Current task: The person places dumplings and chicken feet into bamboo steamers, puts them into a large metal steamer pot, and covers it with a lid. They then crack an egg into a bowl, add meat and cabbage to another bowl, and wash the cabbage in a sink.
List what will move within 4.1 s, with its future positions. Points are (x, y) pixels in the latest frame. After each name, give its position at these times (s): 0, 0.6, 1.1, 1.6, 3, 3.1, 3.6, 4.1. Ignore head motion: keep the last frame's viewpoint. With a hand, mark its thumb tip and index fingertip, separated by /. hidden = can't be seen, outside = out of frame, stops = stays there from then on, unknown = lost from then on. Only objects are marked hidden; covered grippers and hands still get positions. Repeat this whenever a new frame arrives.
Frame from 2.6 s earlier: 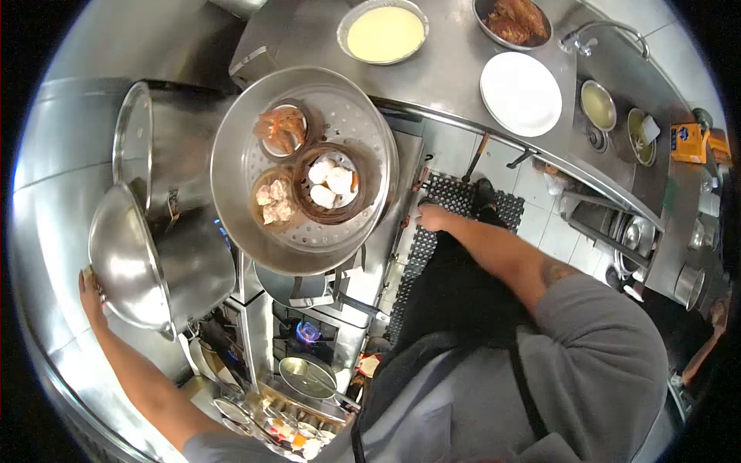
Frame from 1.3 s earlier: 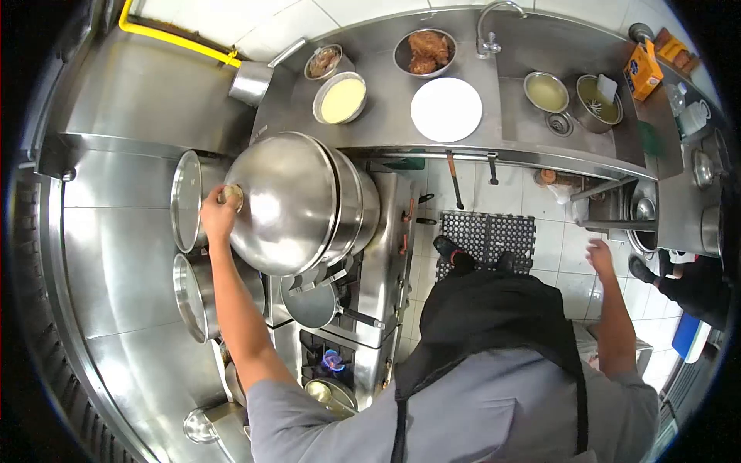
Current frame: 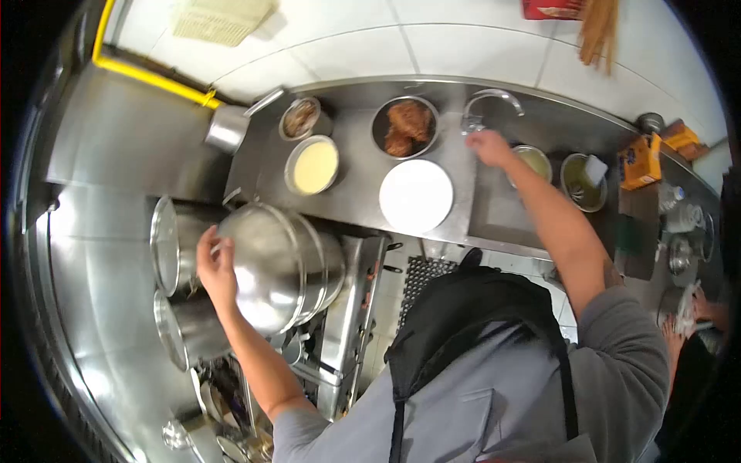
left hand: (226, 240)/(215, 228) (544, 137)/(538, 142) (561, 221)/(555, 222) (607, 360)/(607, 352) (626, 422)/(632, 417) (634, 414)/(637, 409) outside (607, 457)/(608, 454)
right hand: (472, 143)/(467, 137) (537, 179)/(537, 180) (589, 353)/(589, 348) (585, 423)/(592, 422) (561, 421)/(557, 420) (578, 442)/(577, 438) (596, 438)/(596, 435) (603, 426)/(603, 422)

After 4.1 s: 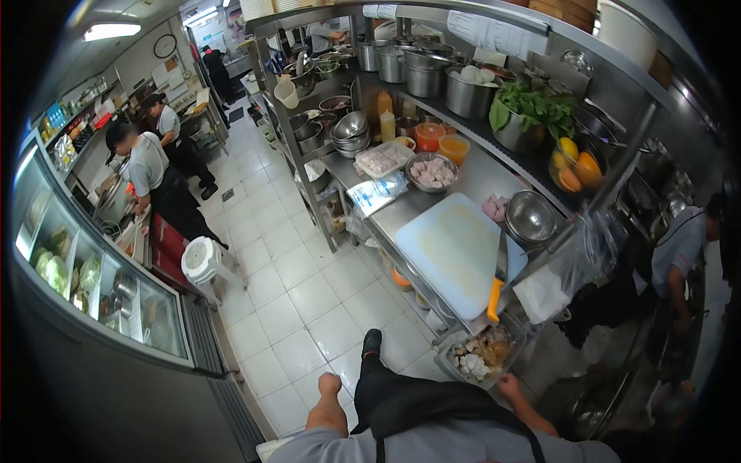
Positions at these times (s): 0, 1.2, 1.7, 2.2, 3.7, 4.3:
small paper order ticket: (370, 10) (381, 18) (379, 15) (400, 20) hidden hidden
left hand: (336, 374)/(333, 377) (370, 12)/(370, 17) (367, 8)/(370, 13) (390, 11)/(396, 11) (392, 240)/(394, 243) (391, 249)/(393, 250)
right hand: (498, 380)/(499, 382) (442, 384)/(445, 384) (424, 386)/(427, 387) (401, 398)/(404, 398) (429, 334)/(429, 341) (452, 288)/(451, 292)

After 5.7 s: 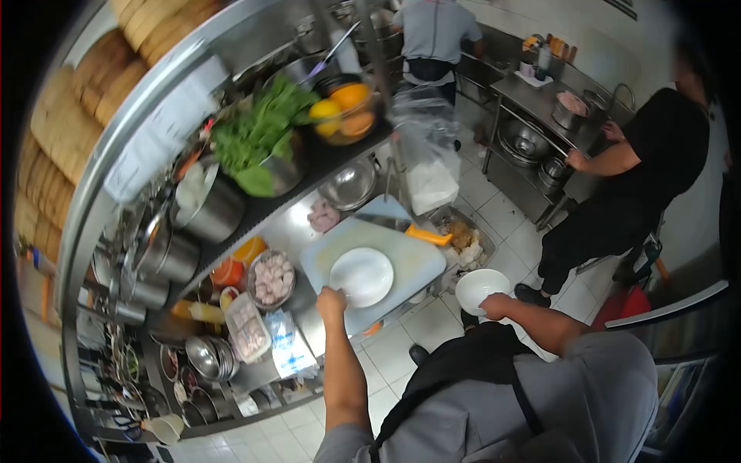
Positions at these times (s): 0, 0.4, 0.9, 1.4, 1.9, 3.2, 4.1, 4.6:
white ceramic bowl: (482, 292) (514, 265) (473, 207) (450, 195) (452, 194) (461, 193) stops
clear plastic bag of napkins: (426, 148) (433, 160) (417, 170) (419, 169) (402, 155) (392, 169) (406, 176) (404, 176)
left hand: (342, 284)/(332, 282) (430, 122)/(422, 122) (439, 155)/(431, 141) (422, 187)/(414, 172) (425, 160)/(416, 156) (402, 189)/(401, 180) (416, 188)/(421, 179) (424, 191)/(416, 184)
right hand: (490, 315)/(486, 311) (514, 288)/(510, 281) (473, 230)/(469, 226) (458, 208)/(453, 203) (458, 216)/(454, 208) (464, 220)/(462, 214) (457, 217)/(456, 209) (455, 213)/(453, 203)

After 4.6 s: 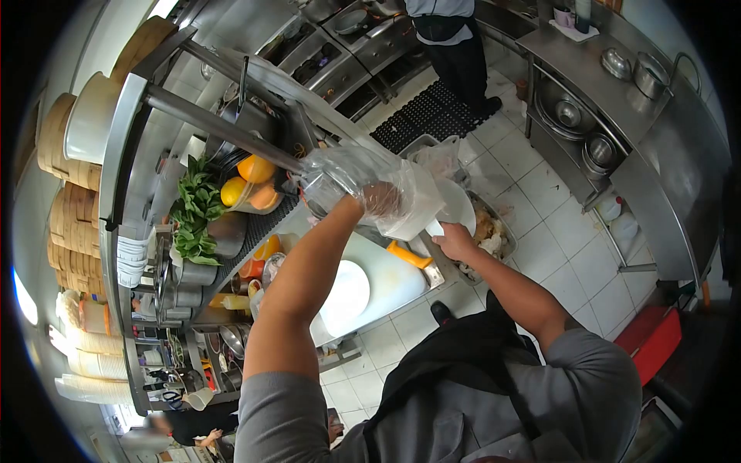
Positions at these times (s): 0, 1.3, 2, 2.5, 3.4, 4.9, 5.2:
white ceramic bowl: (450, 210) (485, 232) (537, 257) (486, 310) (332, 289) stops
clear plastic bag of napkins: (380, 191) (352, 224) stops
white paper napkin: hidden (249, 167) (299, 297) (334, 289) hidden hidden hidden
left hand: (395, 214)/(389, 205) (220, 132)/(225, 126) (283, 297)/(279, 297) (349, 307)/(338, 292) (309, 306)/(317, 305) (317, 309)/(320, 310) (319, 307)/(323, 310)
right hand: (434, 238)/(436, 223) (479, 263)/(480, 245) (540, 283)/(540, 269) (491, 342)/(493, 326) (347, 318)/(346, 317) (182, 157)/(185, 148) (238, 134)/(247, 128)

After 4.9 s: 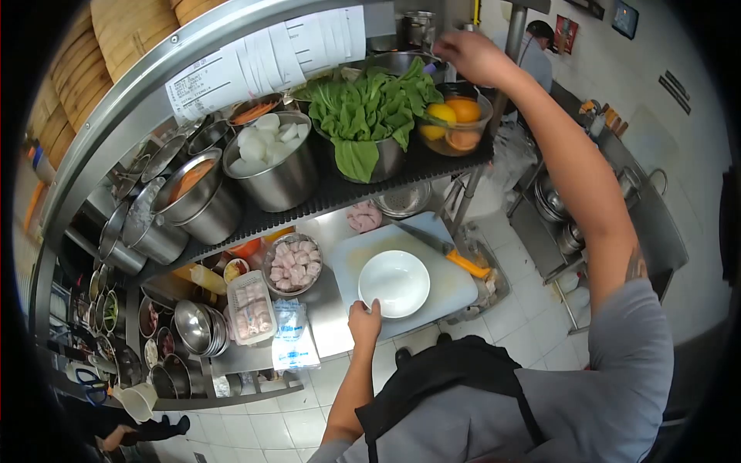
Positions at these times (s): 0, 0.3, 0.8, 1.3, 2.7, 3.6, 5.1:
white egg: hidden hidden hidden (540, 108) (380, 286) (502, 260) hidden
left hand: (371, 301)/(365, 306) (368, 301)/(365, 307) (359, 293)/(360, 304) (325, 318)/(329, 328) (335, 322)/(330, 328) (375, 308)/(370, 304) (316, 198)/(315, 197)
right hand: (444, 49)/(440, 46) (414, 81)/(419, 83) (408, 77)/(413, 74) (545, 92)/(536, 88) (380, 295)/(377, 280) (494, 261)/(495, 250) (471, 271)/(466, 265)

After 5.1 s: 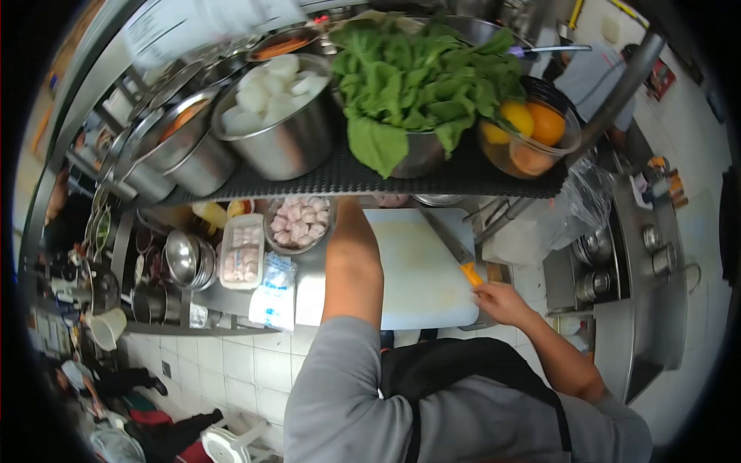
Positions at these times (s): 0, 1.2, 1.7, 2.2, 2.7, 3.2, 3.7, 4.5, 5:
small steel mixing bowl: (182, 258) (182, 258) (182, 258) (187, 250) (196, 388) (147, 394) (132, 359) (160, 392) (163, 402)
left hand: (343, 156)/(343, 154) (355, 332)/(345, 311) (296, 385)/(286, 377) (311, 457)/(313, 457) (193, 430)/(194, 426) (154, 402)/(153, 398) (138, 375)/(131, 363) (159, 403)/(153, 397) (160, 409)/(157, 404)
right hand: (478, 302)/(477, 292) (379, 218)/(385, 206) (284, 297)/(285, 296) (198, 241)/(206, 237) (198, 375)/(201, 372) (141, 392)/(137, 390) (165, 363)/(165, 362) (156, 309)/(160, 297) (145, 319)/(151, 312)

